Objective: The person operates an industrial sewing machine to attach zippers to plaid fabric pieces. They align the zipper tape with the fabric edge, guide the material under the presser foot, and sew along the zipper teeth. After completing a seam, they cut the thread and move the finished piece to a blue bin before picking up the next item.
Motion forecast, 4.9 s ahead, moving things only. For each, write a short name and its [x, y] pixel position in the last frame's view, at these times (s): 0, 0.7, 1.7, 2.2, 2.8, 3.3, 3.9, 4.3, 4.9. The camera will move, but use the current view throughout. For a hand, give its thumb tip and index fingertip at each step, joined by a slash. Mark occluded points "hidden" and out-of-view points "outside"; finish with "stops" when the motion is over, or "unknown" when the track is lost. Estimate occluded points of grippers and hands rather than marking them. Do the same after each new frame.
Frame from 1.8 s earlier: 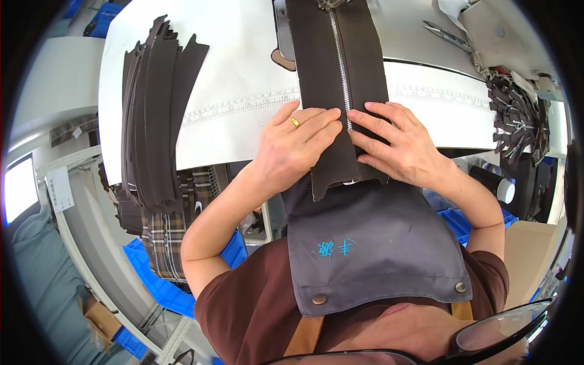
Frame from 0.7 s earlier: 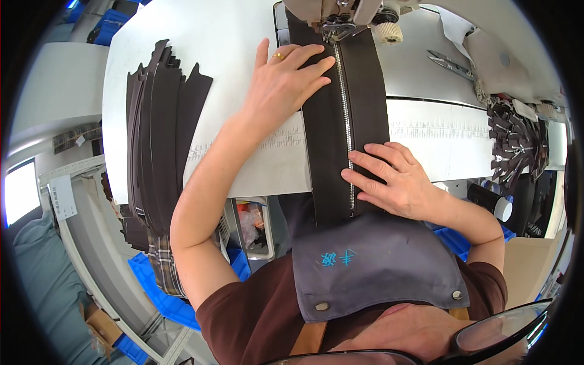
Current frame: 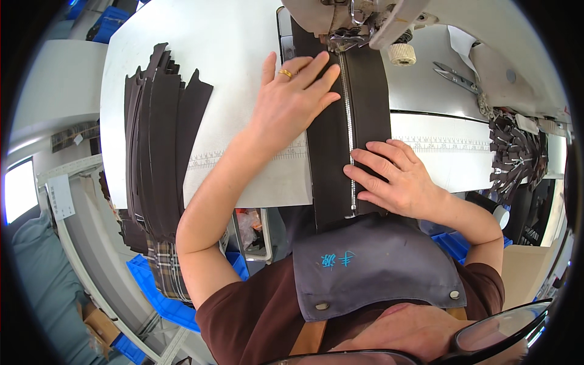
dark brown and plaid zippered panel: [349, 119] [346, 102] [344, 89] [344, 92] [331, 97] [333, 96] [330, 96] [329, 94] [331, 83]
left hand: [331, 100]/[334, 70] [327, 92]/[332, 73] [323, 81]/[326, 62] [325, 71]/[326, 57] [317, 56]/[318, 53] [326, 73]/[328, 60] [324, 61]/[326, 52] [326, 54]/[326, 49] [325, 54]/[327, 50]
right hand: [363, 196]/[351, 171] [372, 157]/[351, 140] [378, 70]/[365, 54] [347, 61]/[342, 49] [345, 79]/[346, 75] [349, 87]/[353, 88] [340, 67]/[336, 54] [349, 70]/[349, 57] [353, 115]/[350, 102]

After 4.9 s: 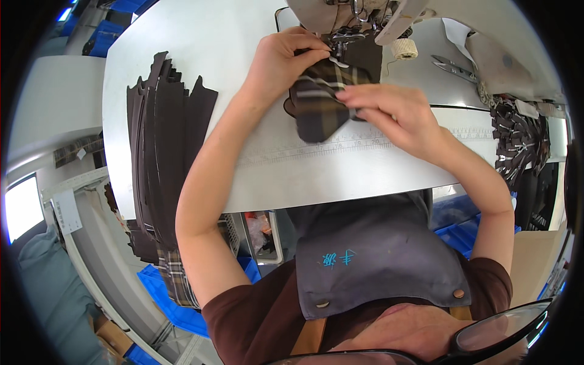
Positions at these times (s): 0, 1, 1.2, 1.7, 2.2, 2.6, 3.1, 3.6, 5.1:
dark brown and plaid zippered panel: [332, 82] [342, 94] [343, 95] [341, 95] [340, 90] [340, 88] [340, 86] [341, 87] [274, 140]
metal thread snips: [454, 69] [454, 69] [454, 69] [454, 69] [454, 69] [454, 69] [454, 69] [454, 69] [344, 161]
left hand: [324, 54]/[325, 50] [319, 64]/[326, 56] [314, 72]/[325, 62] [321, 63]/[327, 59] [320, 53]/[321, 52] [320, 54]/[320, 51] [319, 52]/[321, 48] [317, 57]/[319, 50] [306, 215]/[306, 210]
right hand: [356, 113]/[352, 100] [370, 77]/[341, 57] [370, 80]/[341, 63] [369, 79]/[337, 61] [368, 70]/[335, 57] [368, 72]/[337, 56] [366, 70]/[335, 53] [363, 70]/[338, 54] [364, 154]/[366, 149]

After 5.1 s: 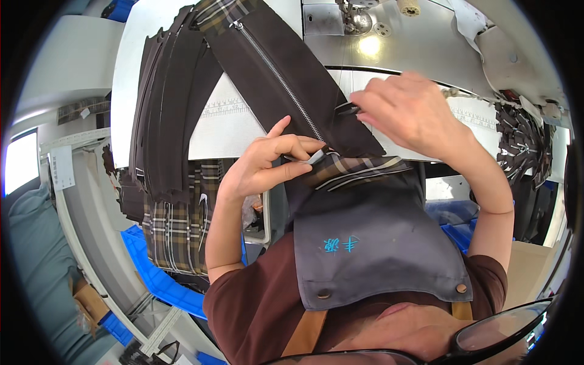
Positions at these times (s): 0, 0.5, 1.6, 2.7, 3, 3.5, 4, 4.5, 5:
dark brown and plaid zippered panel: [283, 89] [287, 89] [276, 80] hidden hidden hidden hidden hidden hidden
slotted plaid fabric piece: hidden hidden hidden [185, 221] [143, 248] [321, 73] [373, 78] [318, 93] [316, 96]
metal thread snips: [349, 109] [369, 82] [473, 80] stops
left hand: [303, 169]/[304, 164] [302, 171]/[299, 170] [252, 56]/[248, 63] [179, 200]/[178, 197] [121, 246]/[121, 241] [333, 86]/[319, 65] unknown
right hand: [369, 114]/[372, 106] [378, 92]/[378, 79] [361, 155]/[339, 123] [459, 61]/[455, 49] [447, 70]/[445, 51] [360, 77]/[340, 36] outside [353, 86]/[354, 36] [364, 111]/[342, 92]

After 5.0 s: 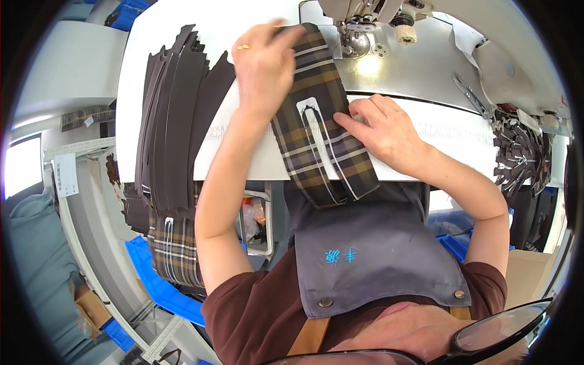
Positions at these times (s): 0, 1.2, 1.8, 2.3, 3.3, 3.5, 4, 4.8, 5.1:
slotted plaid fabric piece: [316, 119] [334, 104] [352, 96] [358, 98] [336, 98] [341, 97] [336, 95] [344, 88] [344, 88]
brown zipper with metal teeth: hidden hidden hidden hidden hidden hidden [514, 155] [411, 132] [364, 145]
left hand: [294, 52]/[300, 27] [326, 62]/[329, 46] [340, 69]/[340, 55] [348, 79]/[343, 56] [329, 74]/[331, 57] [327, 71]/[330, 56] [325, 70]/[330, 56] [377, 201]/[384, 197] [359, 202]/[372, 193]
right hand: [362, 133]/[341, 115] [363, 69]/[348, 57] [388, 58]/[387, 52] [402, 48]/[402, 44] [497, 152]/[499, 144] [524, 160]/[526, 150] [524, 158]/[527, 145] [425, 115]/[426, 96] [376, 132]/[370, 107]

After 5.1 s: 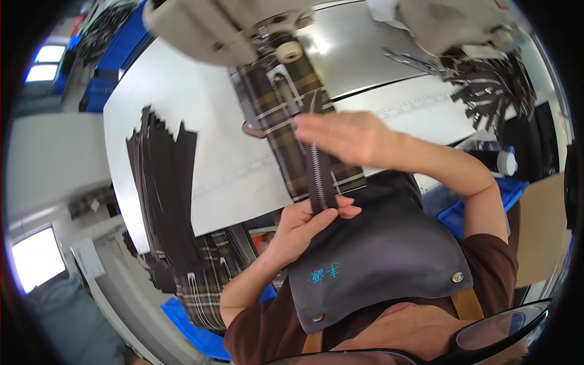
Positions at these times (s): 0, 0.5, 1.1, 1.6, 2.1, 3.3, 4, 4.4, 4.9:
slotted plaid fabric piece: [292, 114] [292, 114] [293, 137] [294, 137] [293, 136] [293, 120] [292, 134] [336, 136] [337, 136]
brown zipper with metal teeth: [316, 160] [309, 130] [307, 131] [308, 130] [308, 129] [313, 125] [307, 132] stops
dark brown fabric strip: hidden hidden hidden hidden hidden [163, 201] [259, 180] [286, 152] [285, 151]
left hand: [333, 212]/[346, 198] [284, 136]/[287, 132] [273, 99]/[273, 90] [274, 102]/[276, 91] [275, 100]/[278, 88] [157, 158]/[148, 142] [237, 144]/[246, 120] [264, 109]/[275, 87] [266, 109]/[276, 90]
right hand: [324, 143]/[301, 127] [307, 82]/[297, 74] [301, 97]/[292, 93] [304, 94]/[291, 87] [305, 93]/[290, 85] [300, 90]/[290, 81] [297, 95]/[287, 85] [297, 98]/[288, 86] [299, 100]/[287, 86]

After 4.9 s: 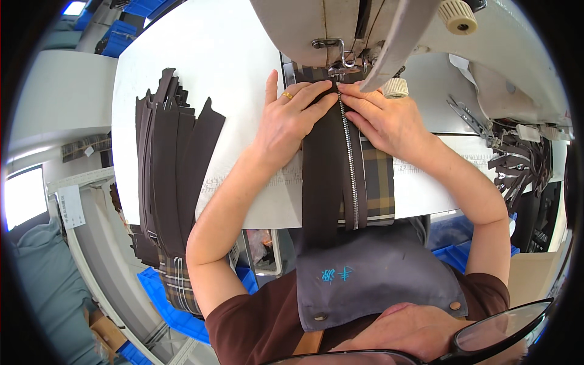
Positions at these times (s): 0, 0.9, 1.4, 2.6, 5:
slotted plaid fabric piece: [376, 164] [375, 163] [375, 161] [372, 162] [370, 144]
right hand: [352, 115]/[346, 97] [349, 117]/[347, 82] [350, 121]/[348, 83] [346, 114]/[349, 76] unknown

